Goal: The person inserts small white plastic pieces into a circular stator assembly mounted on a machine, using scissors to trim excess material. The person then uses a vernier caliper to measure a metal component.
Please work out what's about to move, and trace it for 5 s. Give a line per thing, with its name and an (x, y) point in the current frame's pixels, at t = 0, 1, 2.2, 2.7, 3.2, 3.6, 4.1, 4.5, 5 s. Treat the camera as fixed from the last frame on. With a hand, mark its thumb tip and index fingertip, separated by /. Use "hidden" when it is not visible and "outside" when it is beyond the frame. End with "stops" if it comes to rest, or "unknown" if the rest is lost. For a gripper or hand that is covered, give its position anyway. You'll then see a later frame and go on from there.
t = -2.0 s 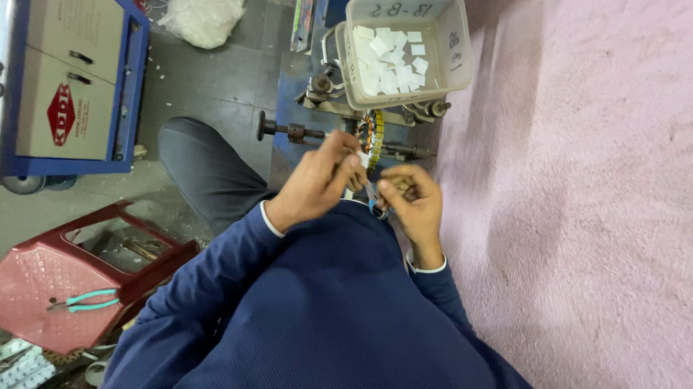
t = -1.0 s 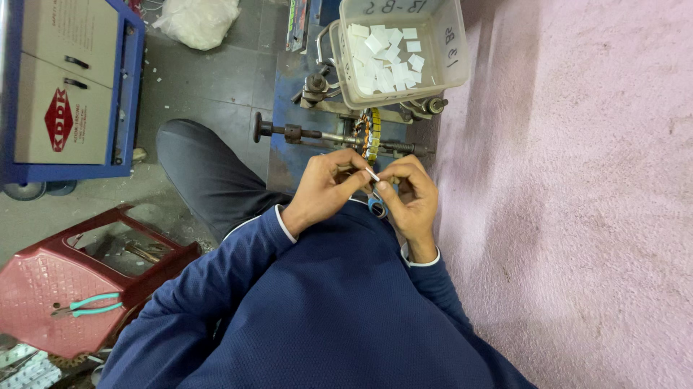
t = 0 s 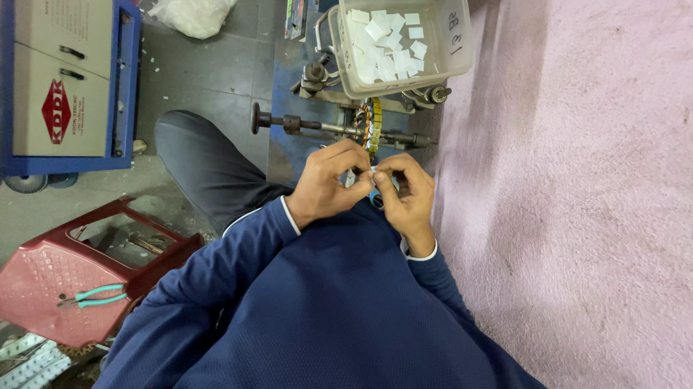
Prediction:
small white plastic piece: (374, 171) (384, 129) hidden hidden hidden hidden hidden hidden hidden
small white plastic piece: hidden hidden hidden (392, 33) (375, 124) (359, 139) (342, 130) (321, 99) (321, 95)
blue-handled scissors: (375, 194) (375, 194) (375, 194) (375, 194) (375, 194) (370, 178) (370, 187) (369, 186) (349, 179)
left hand: (368, 175)/(366, 170) (377, 148)/(370, 122) (363, 137)/(365, 124) (346, 161)/(348, 153) (368, 138)/(362, 112) (357, 144)/(359, 132) (343, 134)/(348, 118) (328, 103)/(327, 87) (330, 97)/(325, 80)
right hand: (377, 172)/(380, 165) (384, 129)/(386, 122) (407, 109)/(410, 105) (392, 36)/(395, 15) (391, 129)/(396, 118) (376, 198)/(381, 179) (382, 209)/(382, 190) (360, 230)/(357, 201) (340, 212)/(344, 198)

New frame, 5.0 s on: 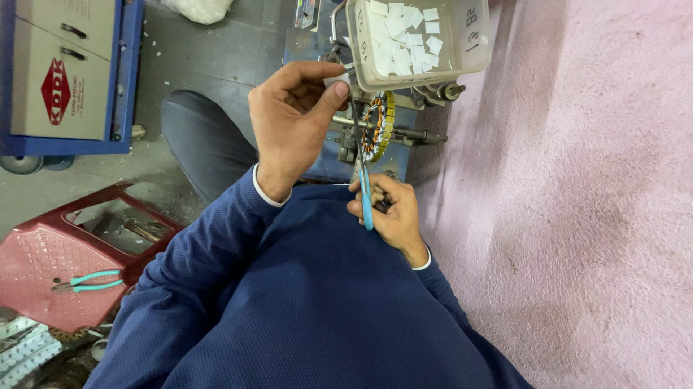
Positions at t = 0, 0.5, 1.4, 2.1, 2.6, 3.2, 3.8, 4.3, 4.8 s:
small white plastic piece: (337, 82) (337, 86) (371, 142) (395, 167) (388, 165) (396, 117) (389, 126) (389, 130) (381, 129)
blue-handled scissors: (363, 168) (365, 170) (378, 175) (393, 182) stops
left hand: (346, 84)/(341, 66) (346, 89)/(342, 73) (371, 136)/(370, 131) (390, 173)/(388, 167) (381, 175)/(382, 168) (381, 143)/(380, 107) (375, 155)/(375, 120) (374, 133)/(375, 122) (373, 129)/(373, 121)
right hand: (349, 203)/(353, 188) (352, 206)/(357, 191) (383, 191)/(385, 178) (399, 169)/(402, 165) (391, 173)/(393, 172) (399, 124)/(403, 112) (396, 125)/(397, 122) (395, 132)/(397, 125) (387, 131)/(390, 126)

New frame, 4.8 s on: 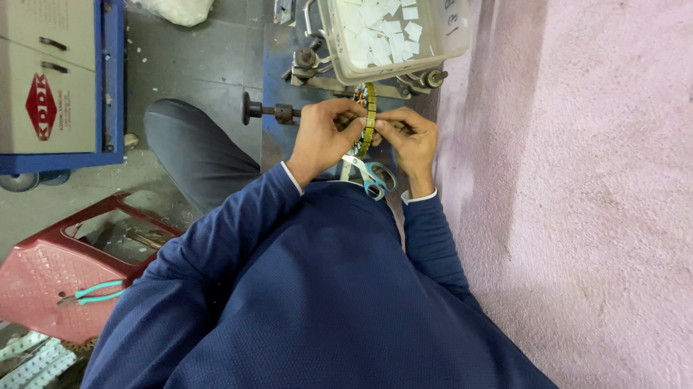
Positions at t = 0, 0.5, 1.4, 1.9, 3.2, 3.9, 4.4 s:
small white plastic piece: hidden hidden hidden (366, 124) (311, 73) stops
blue-handled scissors: (366, 173) (366, 173) (366, 173) (366, 173) (371, 158) (351, 162) (357, 161)
left hand: (362, 121)/(362, 113) (368, 119)/(364, 114) (348, 132)/(347, 117) (371, 134)/(372, 116) (321, 77)/(316, 59) stops
right hand: (377, 123)/(379, 117) (381, 123)/(380, 119) (387, 3)/outside (379, 125)/(384, 89) (365, 202)/(357, 173) (342, 202)/(343, 177) (345, 202)/(347, 178)

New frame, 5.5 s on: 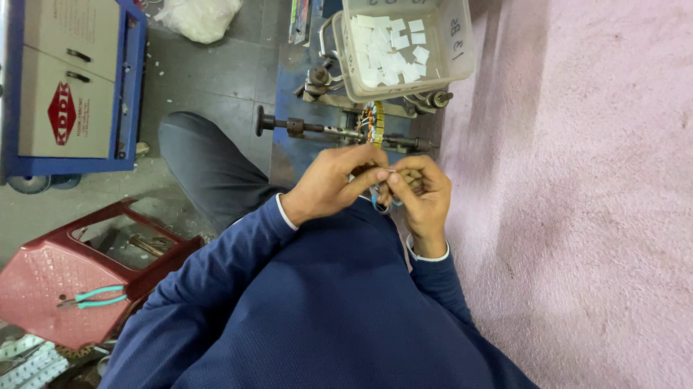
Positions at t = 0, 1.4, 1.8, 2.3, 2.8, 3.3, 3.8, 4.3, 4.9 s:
small white plastic piece: (391, 171) (375, 171) (395, 139) (385, 134) (386, 135) (388, 134) (381, 132) hidden hidden
left hand: (384, 174)/(381, 165) (372, 178)/(366, 174) (373, 153)/(369, 121) (370, 161)/(372, 131) (370, 164)/(373, 134) (372, 136)/(373, 128) (372, 129)/(371, 128) (373, 137)/(368, 132) (378, 159)/(371, 135)
right hand: (391, 174)/(394, 168) (376, 174)/(380, 164) (397, 145)/(400, 134) (390, 133)/(391, 128) (388, 135)/(391, 129) (392, 138)/(394, 132) (386, 137)/(387, 131) stops

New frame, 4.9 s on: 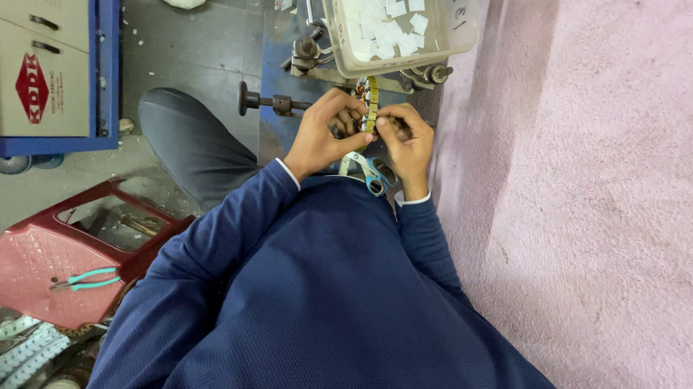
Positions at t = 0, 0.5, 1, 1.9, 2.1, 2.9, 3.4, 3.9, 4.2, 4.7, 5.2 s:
translucent plastic box of white pieces: (403, 21) (403, 21) (403, 21) (411, 12) (361, 65) (256, 198) (200, 233) (157, 243) (139, 250) (103, 247) (78, 204)
plastic lid marked 13-BS: hidden hidden hidden hidden hidden (273, 191) (233, 220) (196, 221) (171, 232) (118, 237) (75, 204)
left hand: (370, 139)/(362, 113) (366, 138)/(364, 113) (368, 142)/(366, 112) outside (283, 44)/outside (77, 149)/(157, 124) outside/(55, 212) outside outside outside outside
right hand: (380, 119)/(380, 114) (381, 118)/(384, 110) (379, 119)/(381, 113) (482, 41)/outside (458, 140)/(451, 61) (316, 162)/(285, 170) (149, 171)/(138, 177) outside outside outside outside

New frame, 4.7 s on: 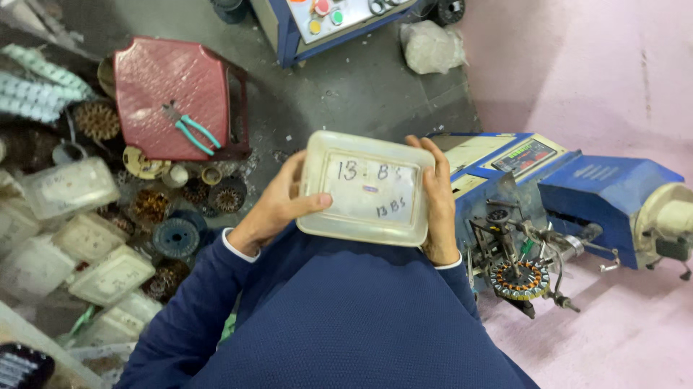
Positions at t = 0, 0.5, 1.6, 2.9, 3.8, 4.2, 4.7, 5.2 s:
translucent plastic box of white pieces: (365, 191) (314, 106) (190, 99) stops
plastic lid marked 13-BS: (365, 188) (314, 104) (186, 96) stops
circular stator with copper windings: (520, 278) (520, 278) (520, 278) (520, 278) (581, 281) (529, 261) (513, 258) (513, 255)
left hand: (326, 196)/(317, 149) (272, 114)/(258, 104) (345, 76)/(328, 69) (538, 207)/(545, 203) (652, 292)/(657, 290) (582, 263)/(583, 253) (570, 244)/(568, 242) (577, 239)/(576, 236)
right hand: (429, 169)/(425, 143) (331, 109)/(337, 86) (444, 205)/(444, 200) (542, 349)/(544, 342) (651, 310)/(670, 307) (657, 275)/(664, 275) (617, 239)/(623, 238) (621, 240)/(627, 239)

